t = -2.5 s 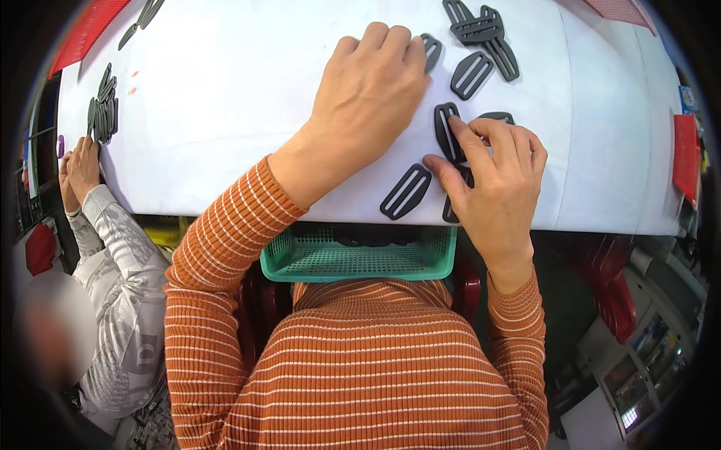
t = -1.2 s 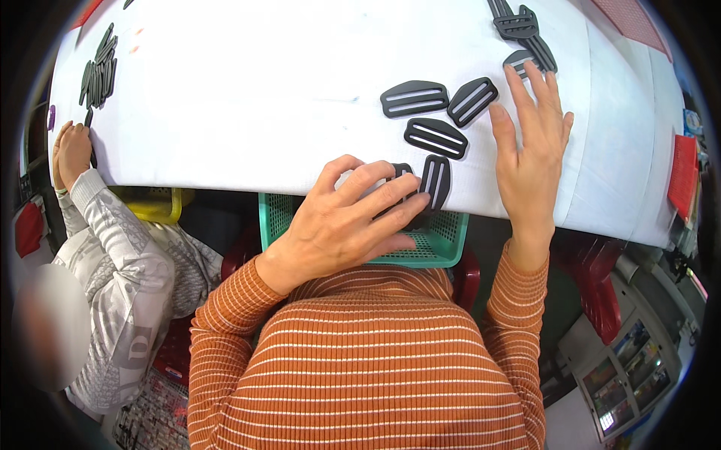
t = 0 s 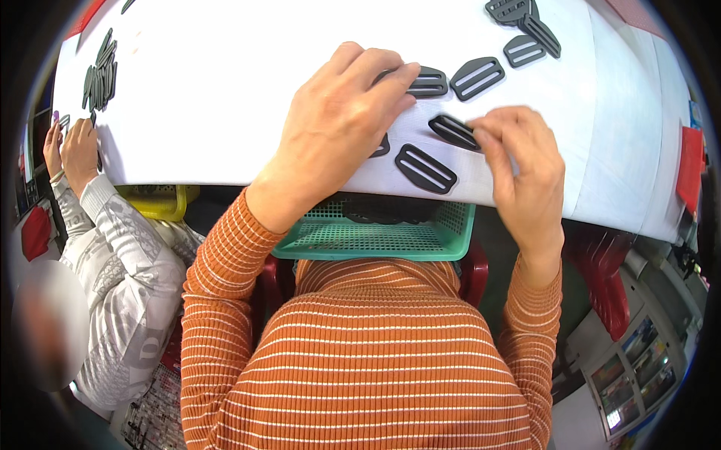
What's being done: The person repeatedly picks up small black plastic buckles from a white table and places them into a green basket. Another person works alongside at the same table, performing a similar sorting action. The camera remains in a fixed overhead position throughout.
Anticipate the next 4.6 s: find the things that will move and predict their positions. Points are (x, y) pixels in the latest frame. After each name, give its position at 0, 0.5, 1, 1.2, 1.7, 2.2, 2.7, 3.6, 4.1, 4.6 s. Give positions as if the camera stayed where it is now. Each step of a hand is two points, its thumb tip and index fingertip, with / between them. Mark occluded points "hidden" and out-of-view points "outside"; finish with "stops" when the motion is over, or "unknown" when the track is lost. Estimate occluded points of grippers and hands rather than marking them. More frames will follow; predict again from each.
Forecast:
black plastic buckle: (455, 132) (451, 115) (451, 115) (451, 115) (451, 115) (444, 117) hidden hidden hidden hidden
black plastic buckle: (415, 81) (357, 68) (357, 68) (357, 68) (357, 68) (359, 59) hidden hidden hidden hidden
black plastic buckle: (477, 78) (424, 95) (393, 118) (393, 118) (393, 118) hidden hidden hidden hidden hidden
black plastic buckle: (426, 169) (426, 169) (426, 169) (426, 169) (426, 169) (408, 153) hidden hidden hidden hidden
black plastic buckle: (524, 49) (524, 49) (477, 81) (474, 85) (465, 64) (443, 92) hidden hidden hidden hidden
black plastic buckle: hidden hidden hidden hidden hidden hidden hidden (363, 97) (389, 140) (380, 138)
black plastic buckle: hidden hidden hidden hidden hidden hidden hidden (438, 97) (459, 133) (448, 132)
left hand: (406, 95)/(417, 68) (319, 35)/(328, 22) (320, 90)/(376, 79) (307, 102)/(372, 97) (272, 86)/(277, 32) (405, 179)/(452, 112) (389, 214)/(423, 185) (356, 132)/(358, 100) (359, 164)/(377, 143) (375, 103)/(395, 72)
right hand: (480, 132)/(477, 107) (452, 82)/(453, 63) (490, 95)/(478, 56) (489, 96)/(481, 63) (488, 70)/(491, 53) (479, 85)/(478, 61) (461, 23)/outside (448, 120)/(449, 92) (459, 156)/(463, 137) (462, 95)/(466, 69)

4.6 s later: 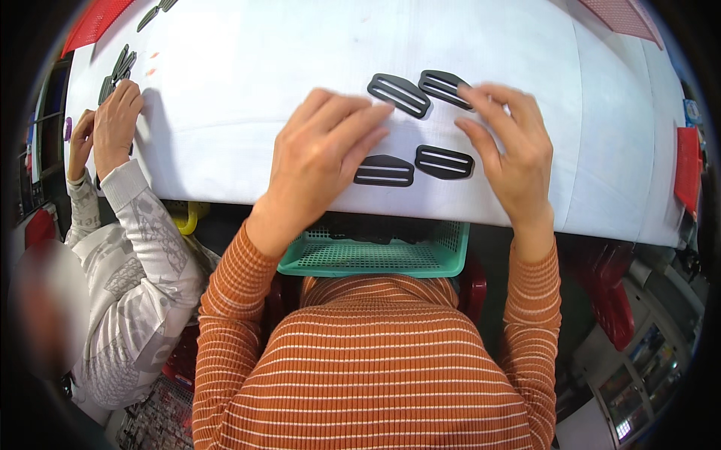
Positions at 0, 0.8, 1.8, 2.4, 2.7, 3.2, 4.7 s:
black plastic buckle: (382, 171) (382, 171) (373, 165) (365, 144) (374, 145) stops
black plastic buckle: (444, 162) (444, 162) (435, 162) (428, 153) (450, 148) (450, 148) hidden
black plastic buckle: (399, 96) (399, 96) (399, 96) (399, 96) (371, 83) (332, 62) (352, 81)
black plastic buckle: (447, 89) (462, 106) stops
left hand: (375, 136)/(392, 108) (367, 117)/(374, 64) (354, 174)/(368, 138) (345, 133)/(340, 107) (372, 103)/(391, 69) (345, 102)/(333, 38) (361, 112)/(354, 55)
right hand: (456, 125)/(459, 102) (488, 97)/(492, 84) (441, 174)/(443, 140) (430, 151)/(429, 130) (491, 219)/(491, 192) unknown

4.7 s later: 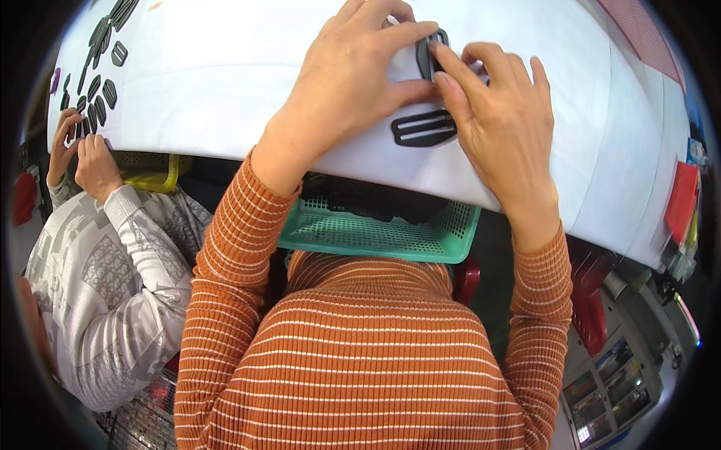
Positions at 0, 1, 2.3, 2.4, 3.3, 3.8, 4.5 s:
black plastic buckle: (425, 127) (441, 150) hidden hidden hidden hidden hidden
black plastic buckle: (433, 56) (437, 70) hidden hidden hidden hidden hidden
left hand: (430, 90)/(437, 29) (423, 155)/(431, 133) (343, 24)/(369, 2) outside unknown
right hand: (437, 84)/(440, 54) (501, 170)/(509, 163) (382, 266)/(364, 227) (381, 291)/(361, 263) unknown

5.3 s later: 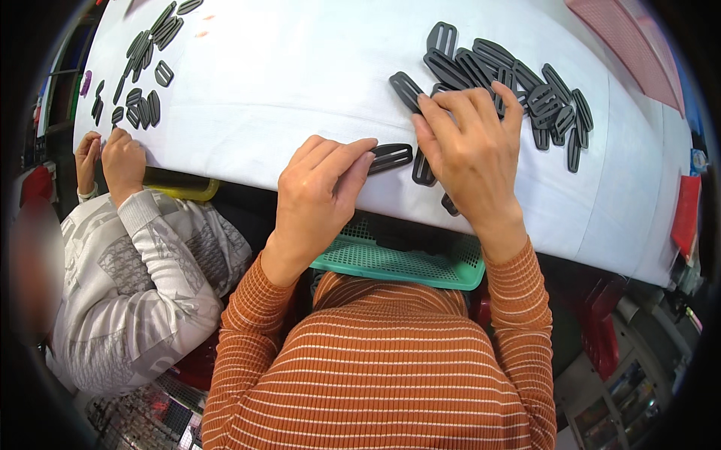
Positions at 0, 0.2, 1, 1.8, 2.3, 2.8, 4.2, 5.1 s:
black plastic buckle: (385, 157) (387, 177) stops
black plastic buckle: (409, 94) (385, 126) (388, 140) stops
black plastic buckle: hidden hidden (456, 100) (465, 93) (472, 87) (476, 134) stops
black plastic buckle: hidden hidden hidden (478, 70) (478, 70) (491, 80) (464, 99) (444, 66)
black plastic buckle: (442, 42) (442, 42) (442, 42) (443, 44) (421, 67) hidden (395, 65) (395, 65)
left hand: (361, 160)/(371, 141) (346, 142)/(354, 123) (363, 152)/(381, 132) (443, 57)/(443, 33) (401, 82)/(414, 65) (481, 94)/(494, 74) (473, 84)/(485, 47) (367, 187)/(380, 174)
right hand: (420, 121)/(424, 106) (410, 128)/(417, 117) (467, 139)/(471, 107) (473, 118)/(476, 101) (487, 107)/(486, 94) (540, 133)/(552, 114) (537, 109)/(539, 90) (491, 233)/(498, 208)

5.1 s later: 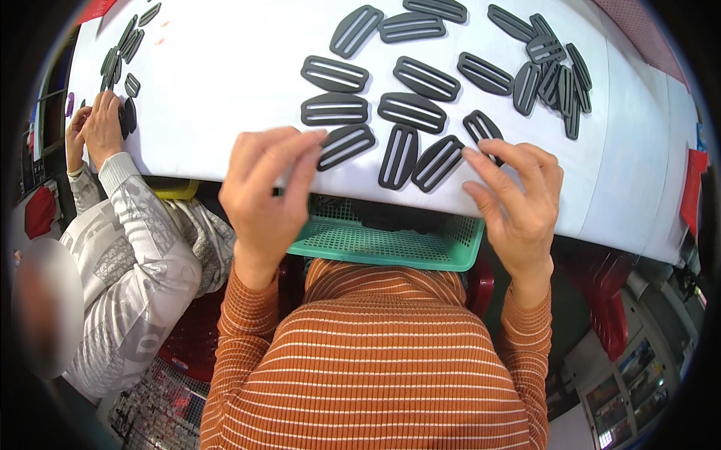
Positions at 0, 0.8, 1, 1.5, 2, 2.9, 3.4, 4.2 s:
black plastic buckle: (344, 146) (344, 146) (344, 146) (344, 146) (327, 129) (334, 145) stops
black plastic buckle: (399, 156) (385, 143) (368, 142) (375, 154) (381, 165) stops
black plastic buckle: (438, 163) (438, 177) (426, 158) stops
black plastic buckle: (484, 134) (484, 134) (484, 134) (458, 113) hidden hidden hidden (481, 137)
black plastic buckle: (335, 109) (335, 109) (335, 109) (335, 109) (335, 109) (310, 97) (298, 115) (314, 113)
black plastic buckle: (411, 111) (411, 111) (411, 111) (411, 111) (392, 102) (413, 126) stops
black plastic buckle: (335, 74) (335, 74) (335, 74) (335, 74) (335, 74) (335, 74) (303, 65) (356, 75)
black plastic buckle: (426, 79) (426, 79) (426, 79) (426, 79) (426, 79) (391, 67) (398, 76) (409, 90)
black plastic buckle: (486, 73) (486, 73) (486, 73) (486, 73) (486, 73) (486, 73) (486, 73) (439, 78)
black plastic buckle: (356, 30) (356, 30) (356, 30) (356, 30) (356, 30) (356, 30) (356, 30) (334, 15)
left hand: (312, 149)/(317, 131) (379, 180)/(390, 154) (363, 170)/(365, 139) (354, 157)/(356, 132) (311, 156)/(312, 127) (294, 118)/(294, 84) (282, 115)/(279, 104) (332, 28)/(319, 13)
right hand: (464, 189)/(464, 158) (443, 192)/(450, 170) (442, 165)/(449, 142) (464, 131)/(469, 106) (406, 126)/(408, 95) (411, 76)/(414, 62) (323, 79)/(330, 64) (447, 73)/(455, 71)

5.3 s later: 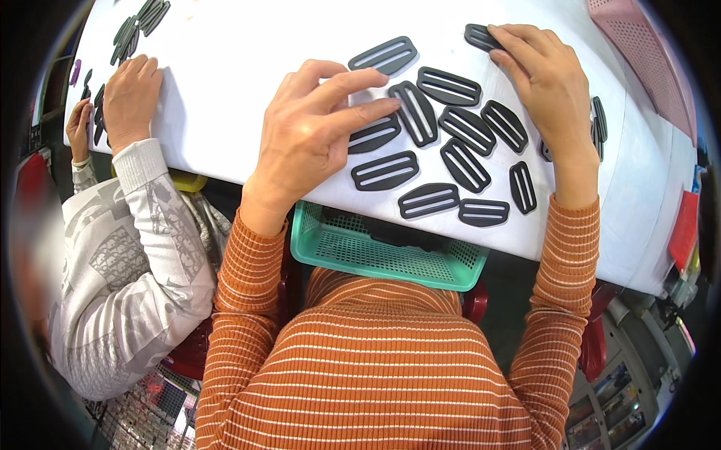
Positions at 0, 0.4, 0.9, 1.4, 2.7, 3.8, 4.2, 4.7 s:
black plastic buckle: (486, 39) (486, 61) (493, 67) (493, 67) (493, 67) hidden hidden hidden
black plastic buckle: (382, 57) (383, 58) (379, 57) (379, 57) (379, 57) (379, 76) stops
left hand: (338, 108)/(393, 100) (322, 93)/(370, 73) (299, 77)/(336, 58) (296, 76)/(328, 61) (335, 72)/(335, 31) (375, 96)/(360, 45) (381, 106)/(365, 48) unknown
right hand: (497, 53)/(494, 32) (505, 71)/(507, 60) (531, 156)/(534, 139) (482, 232)/(493, 203) (449, 151)/(478, 75) (413, 100)/(387, 67) (410, 101)/(385, 59) (407, 110)/(387, 69)

